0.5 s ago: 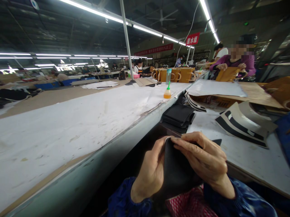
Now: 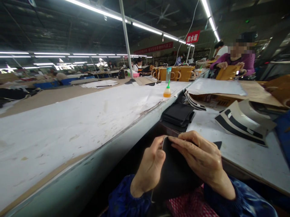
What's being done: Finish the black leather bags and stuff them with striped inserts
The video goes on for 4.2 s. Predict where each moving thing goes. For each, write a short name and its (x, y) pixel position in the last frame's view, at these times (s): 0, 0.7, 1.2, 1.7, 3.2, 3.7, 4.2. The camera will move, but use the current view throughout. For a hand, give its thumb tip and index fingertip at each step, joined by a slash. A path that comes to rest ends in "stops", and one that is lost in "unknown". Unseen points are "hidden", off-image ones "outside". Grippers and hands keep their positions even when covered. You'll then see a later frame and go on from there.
beige striped bag panel with handle: (164, 142) (165, 140) (166, 141) (164, 139) (172, 136) (180, 114) hidden
black leather piece: (178, 171) (177, 170) (175, 164) (169, 157) (171, 151) (167, 139) (184, 139)
left hand: (164, 146)/(170, 137) (160, 142)/(167, 143) (155, 144)/(163, 144) (152, 143)/(159, 142) (154, 138)/(157, 136) (150, 132)/(151, 132) (158, 132)/(162, 131)
right hand: (177, 142)/(169, 139) (173, 143)/(167, 136) (177, 139)/(178, 142) (176, 135)/(177, 138) (179, 138)/(177, 133) (205, 120)/(205, 128) (218, 110)/(218, 112)

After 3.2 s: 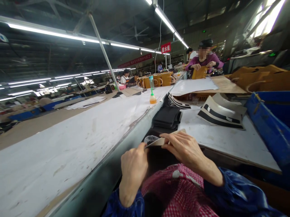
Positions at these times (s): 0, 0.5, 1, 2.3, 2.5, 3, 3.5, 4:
beige striped bag panel with handle: (159, 142) (158, 121) hidden hidden hidden (171, 123) (170, 127) (169, 129)
black leather piece: (159, 158) (152, 148) (165, 144) (172, 142) (172, 139) (171, 148) (172, 151) (171, 152)
left hand: (143, 149)/(146, 146) (134, 145)/(136, 144) (139, 144)/(142, 143) (161, 137)/(163, 134) (161, 136)/(162, 132) (156, 140)/(160, 141) (163, 137)/(166, 140) (164, 133)/(168, 133)
right hand: (164, 143)/(161, 139) (181, 122)/(185, 128) (186, 112)/(189, 113) (189, 120)/(194, 120) (185, 121)/(190, 125) (183, 120)/(188, 123) (179, 126)/(185, 133) (174, 131)/(179, 138)

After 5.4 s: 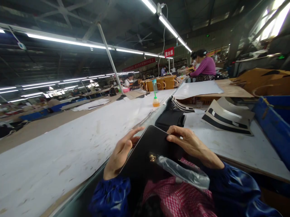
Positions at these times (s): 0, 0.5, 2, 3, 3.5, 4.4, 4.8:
beige striped bag panel with handle: (152, 154) (163, 156) outside hidden hidden hidden hidden
black leather piece: hidden hidden hidden (170, 118) (188, 127) hidden hidden
left hand: (130, 136)/(143, 128) (148, 136)/(147, 134) (129, 136)/(128, 133) (165, 152)/(168, 154) (169, 151)/(167, 147) unknown
right hand: (165, 136)/(169, 141) (162, 136)/(166, 141) outside (171, 124)/(171, 122) (210, 127)/(211, 132) (171, 108)/(172, 106) (173, 104)/(174, 102)

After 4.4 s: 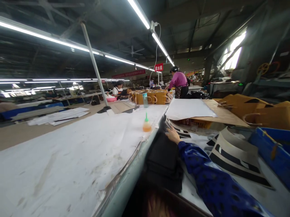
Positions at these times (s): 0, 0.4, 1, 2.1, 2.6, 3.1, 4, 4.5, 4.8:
black leather piece: hidden hidden (200, 181) (216, 180) (211, 184) outside hidden hidden hidden
beige striped bag panel with handle: (177, 128) (172, 126) (175, 126) outside outside outside hidden hidden hidden
right hand: (165, 133)/(166, 130) (166, 129)/(168, 126) (181, 123)/(182, 119) (195, 167)/(197, 162) (197, 167)/(199, 163) (266, 214)/(256, 205) unknown

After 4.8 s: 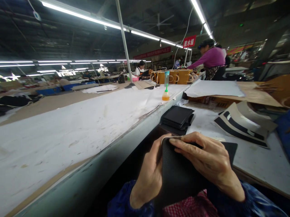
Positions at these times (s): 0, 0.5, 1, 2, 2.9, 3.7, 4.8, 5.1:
black leather piece: (184, 174) (181, 175) (176, 179) (186, 181) (201, 182) (179, 176) (181, 177) (179, 180)
beige striped bag panel with handle: (165, 137) (166, 138) (161, 141) hidden (178, 159) (169, 145) (172, 146) (172, 146)
left hand: (168, 149)/(170, 135) (168, 149)/(169, 134) (160, 146)/(168, 138) (177, 166)/(184, 148) (170, 144)/(174, 144) (177, 151)/(180, 144) (173, 152)/(182, 146) (172, 153)/(183, 149)
right hand: (178, 145)/(169, 142) (178, 145)/(168, 141) (175, 147)/(165, 142) (181, 148)/(174, 142) (199, 151)/(194, 144) (181, 149)/(172, 146) (183, 152)/(173, 149) (183, 152)/(172, 149)

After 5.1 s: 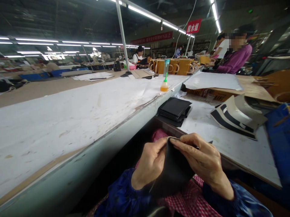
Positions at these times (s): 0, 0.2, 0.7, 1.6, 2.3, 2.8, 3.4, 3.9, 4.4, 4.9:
black leather piece: (174, 170) (174, 170) (174, 172) (172, 164) (171, 165) (168, 165) (172, 158) (170, 155) (176, 157) (171, 156)
beige striped bag panel with handle: (169, 138) (167, 139) (169, 138) (173, 137) (169, 140) (165, 139) (160, 138) (184, 134) (173, 139) (169, 135)
left hand: (169, 145)/(181, 141) (166, 141)/(177, 146) (172, 146)/(174, 147) (161, 139)/(168, 138) (159, 143)/(167, 141) (154, 140)/(160, 142) (153, 139)/(157, 133) (158, 141)/(163, 141) (163, 146)/(166, 146) (157, 139)/(158, 142)
right hand: (180, 144)/(170, 141) (179, 143)/(169, 140) (176, 145)/(166, 142) (178, 141)/(179, 136) (177, 137)/(180, 136) (178, 139)/(173, 137) (173, 136)/(169, 138) (183, 140)/(182, 133) (187, 134)/(180, 131) (183, 131)/(178, 131)

